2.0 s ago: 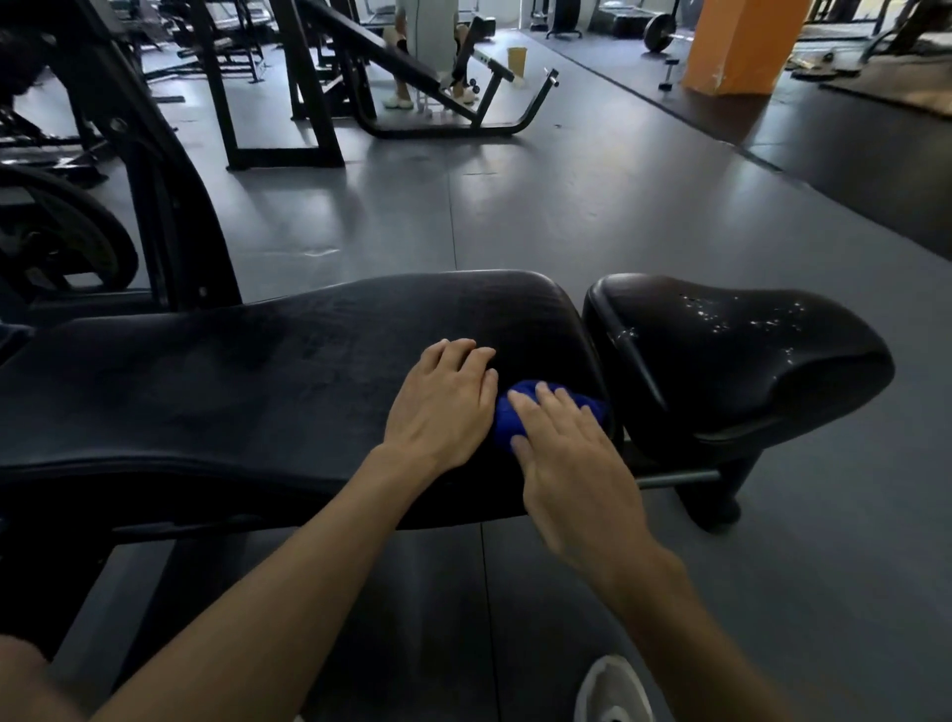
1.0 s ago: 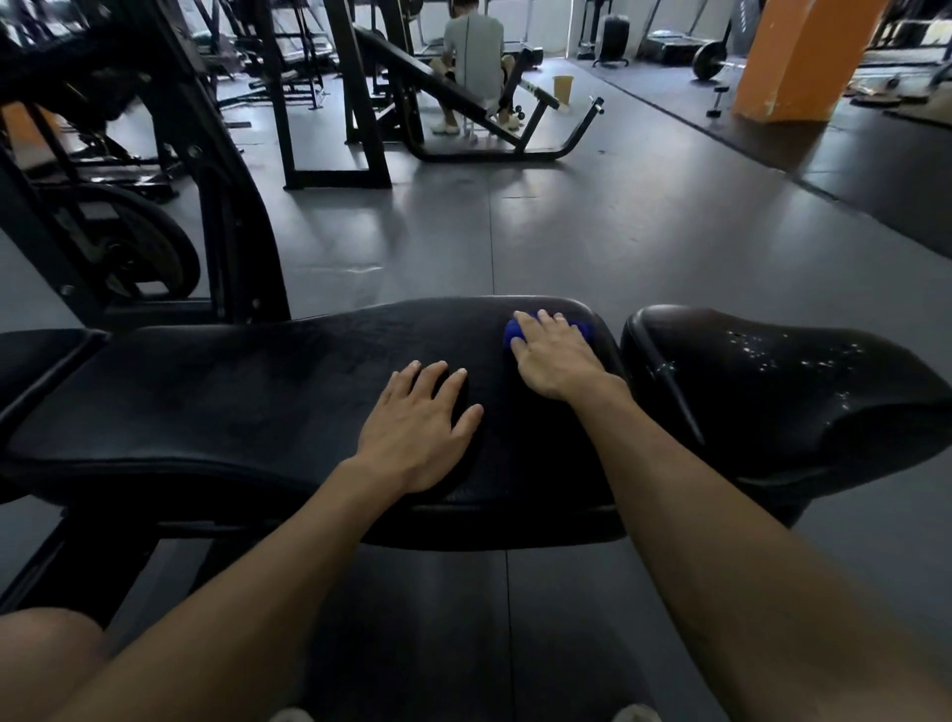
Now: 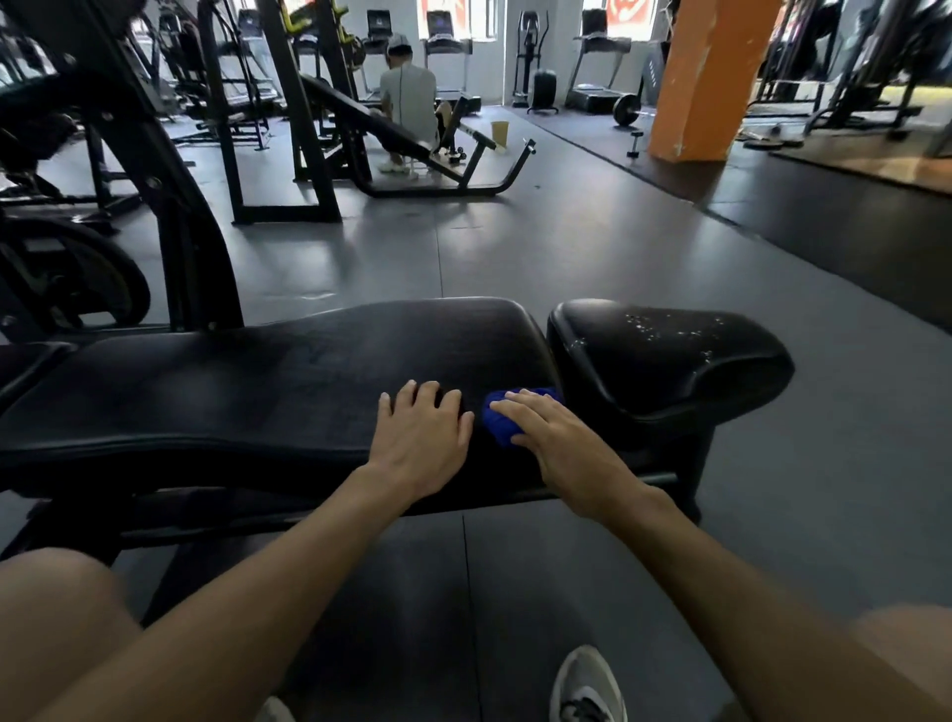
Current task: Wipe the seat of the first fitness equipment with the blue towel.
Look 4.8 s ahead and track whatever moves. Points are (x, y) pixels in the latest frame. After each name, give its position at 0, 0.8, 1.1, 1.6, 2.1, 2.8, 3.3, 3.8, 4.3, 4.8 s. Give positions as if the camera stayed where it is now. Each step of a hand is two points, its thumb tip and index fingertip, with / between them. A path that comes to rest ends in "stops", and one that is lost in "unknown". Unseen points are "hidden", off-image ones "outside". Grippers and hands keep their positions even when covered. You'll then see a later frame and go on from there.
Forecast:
blue towel: (516, 412) (624, 383) (620, 380) (617, 377) (608, 359) (608, 362) (603, 363) (631, 340) (584, 331) (601, 334)
left hand: (467, 414)/(456, 399) (578, 382)/(588, 354) (577, 381)/(590, 351) (585, 388)/(592, 364) (581, 389)/(583, 367) (569, 372)/(559, 330) (549, 347)/(566, 328) (561, 353)/(570, 329) (552, 350)/(558, 328) (563, 356)/(570, 332)
right hand: (519, 439)/(499, 401) (605, 406)/(611, 369) (598, 403)/(602, 371) (594, 401)/(594, 369) (598, 379)/(593, 350) (591, 403)/(582, 363) (587, 392)/(579, 358) (607, 353)/(611, 326) (564, 345)/(561, 317) (581, 345)/(584, 318)

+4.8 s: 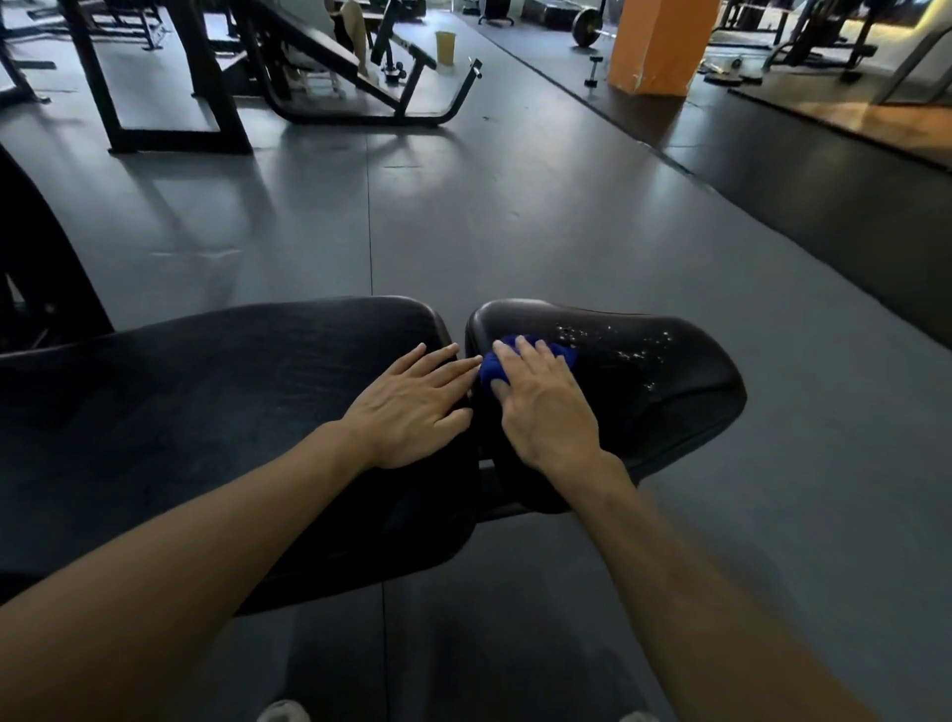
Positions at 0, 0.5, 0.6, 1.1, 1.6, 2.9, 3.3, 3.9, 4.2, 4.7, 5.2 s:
blue towel: (525, 362) (555, 363) (563, 397) (590, 393) (686, 400) (635, 378) (693, 363) (627, 394) (615, 377) (643, 374) (677, 371)
left hand: (471, 403)/(486, 357) (482, 425)/(505, 372) (484, 425)/(508, 373) (519, 429)/(533, 384) (588, 418)/(593, 397) (577, 416)/(593, 385) (578, 417)/(596, 381) (571, 418)/(572, 374) (570, 419)/(568, 377) (602, 401)/(596, 380) (607, 410)/(612, 379)
right hand: (498, 378)/(505, 337) (530, 372)/(538, 335) (538, 412)/(546, 369) (561, 415)/(572, 374) (659, 398)/(698, 381) (607, 392)/(616, 355) (661, 358)/(680, 336) (600, 408)/(610, 368) (586, 395)/(592, 353) (619, 385)/(627, 350) (649, 380)/(662, 345)

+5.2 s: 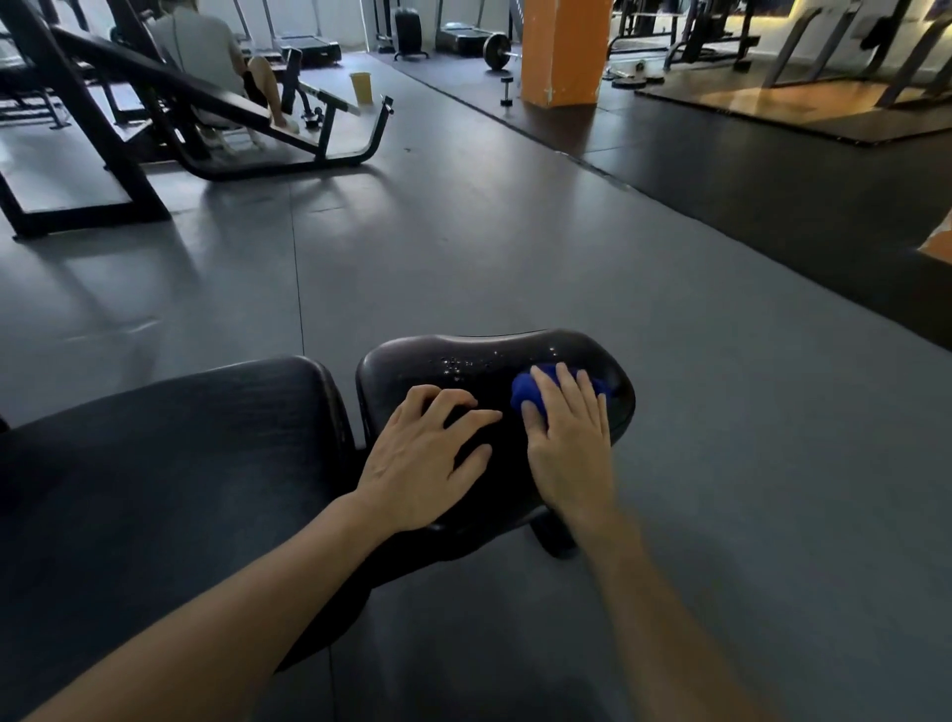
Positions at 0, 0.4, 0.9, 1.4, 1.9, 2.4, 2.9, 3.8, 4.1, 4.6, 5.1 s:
blue towel: (556, 389) (581, 355) (565, 367) (494, 353) (453, 359) (362, 390) (354, 382) (437, 353) (478, 339) (532, 332) (512, 343)
left hand: (485, 444)/(493, 409) (486, 443)/(494, 407) (464, 450)/(468, 411) (427, 450)/(419, 392) (426, 449)/(386, 411) (387, 463)/(371, 413) (388, 461)/(368, 412) (368, 420)/(365, 395) (385, 401)/(374, 374) (427, 384)/(418, 345) (469, 377)/(462, 340)
right hand: (530, 403)/(540, 364) (571, 360)/(581, 338) (551, 375)/(557, 347) (481, 358)/(478, 335) (435, 370)/(438, 339) (358, 406)/(339, 378) (344, 400)/(332, 381) (413, 362)/(418, 346) (476, 345)/(471, 329) (532, 336)/(520, 319) (518, 361)/(505, 332)

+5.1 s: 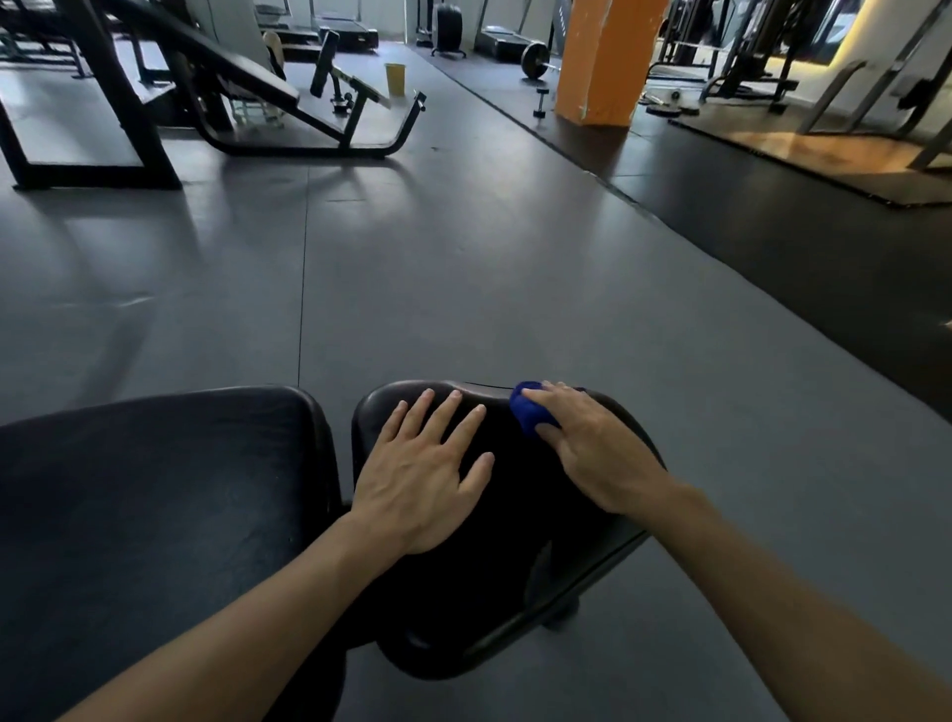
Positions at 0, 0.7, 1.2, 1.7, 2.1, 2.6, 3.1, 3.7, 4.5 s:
blue towel: (537, 406) (569, 420) (549, 384) (537, 385) (522, 413) (500, 412) (471, 406) (415, 384) (344, 435)
left hand: (487, 452)/(480, 397) (486, 452)/(475, 399) (487, 450)/(475, 394) (484, 454)/(471, 401) (461, 464)/(430, 398) (444, 478)/(428, 400) (427, 486)/(381, 401) (372, 504)/(345, 420) (312, 513)/(299, 423)
right hand: (541, 429)/(529, 392) (542, 435)/(546, 391) (544, 377)/(548, 395) (532, 383)/(533, 363) (515, 431)/(519, 385) (489, 435)/(498, 384) (459, 426)/(467, 375) (398, 402)/(408, 359) (345, 454)/(330, 412)

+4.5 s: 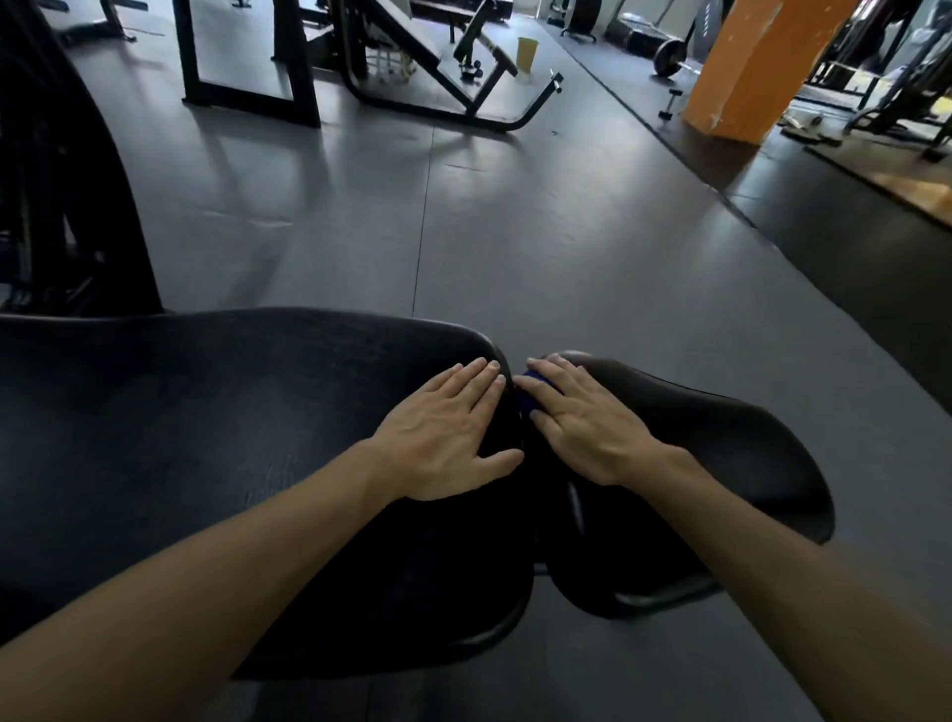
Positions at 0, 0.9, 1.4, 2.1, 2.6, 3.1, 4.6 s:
blue towel: (534, 389) (574, 524) (519, 369) (533, 493) (538, 430) (542, 455) (575, 636)
left hand: (522, 447)/(504, 368) (507, 462)/(496, 399) (503, 466)/(491, 404) (500, 473)/(494, 414) (512, 486)/(512, 425) (509, 488)/(511, 425) (490, 675)/(501, 559)
right hand: (535, 406)/(521, 365) (566, 572)/(549, 517) (532, 373)/(523, 365) (552, 523)/(533, 469) (549, 430)/(542, 395) (574, 463)/(546, 438) (599, 650)/(563, 617)

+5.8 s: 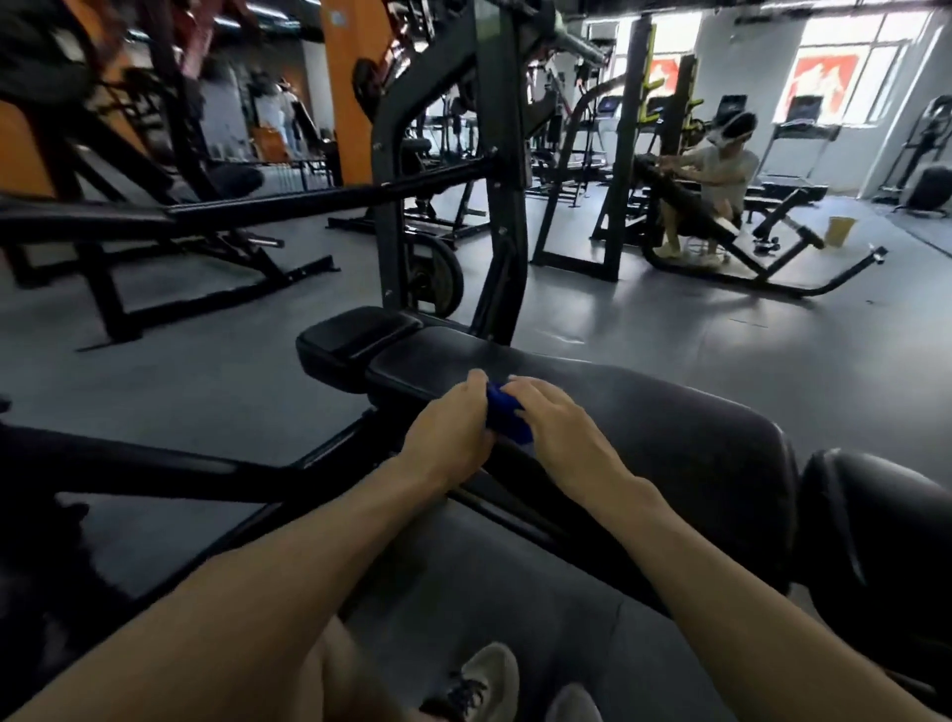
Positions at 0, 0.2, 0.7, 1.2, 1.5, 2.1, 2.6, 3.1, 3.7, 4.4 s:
blue towel: (506, 412) (451, 385) (348, 351) (322, 352) (300, 348) (312, 360) (318, 363) (323, 368) (315, 358) (321, 360)
left hand: (487, 428)/(486, 404) (424, 393)/(434, 371) (368, 371)/(329, 326) (330, 368)/(307, 344) (311, 356)/(295, 333) (327, 367)/(311, 348) (324, 368)/(309, 356) (330, 371)/(312, 361) (318, 357)/(306, 348) (326, 359)/(310, 352)
right hand: (528, 415)/(505, 391) (461, 393)/(444, 367) (345, 360)/(331, 340) (339, 347)/(324, 329) (327, 345)/(317, 332) (329, 345)/(320, 334) (327, 344)/(317, 334) (325, 343)/(315, 332) (333, 344)/(318, 332) (353, 347)/(339, 341)

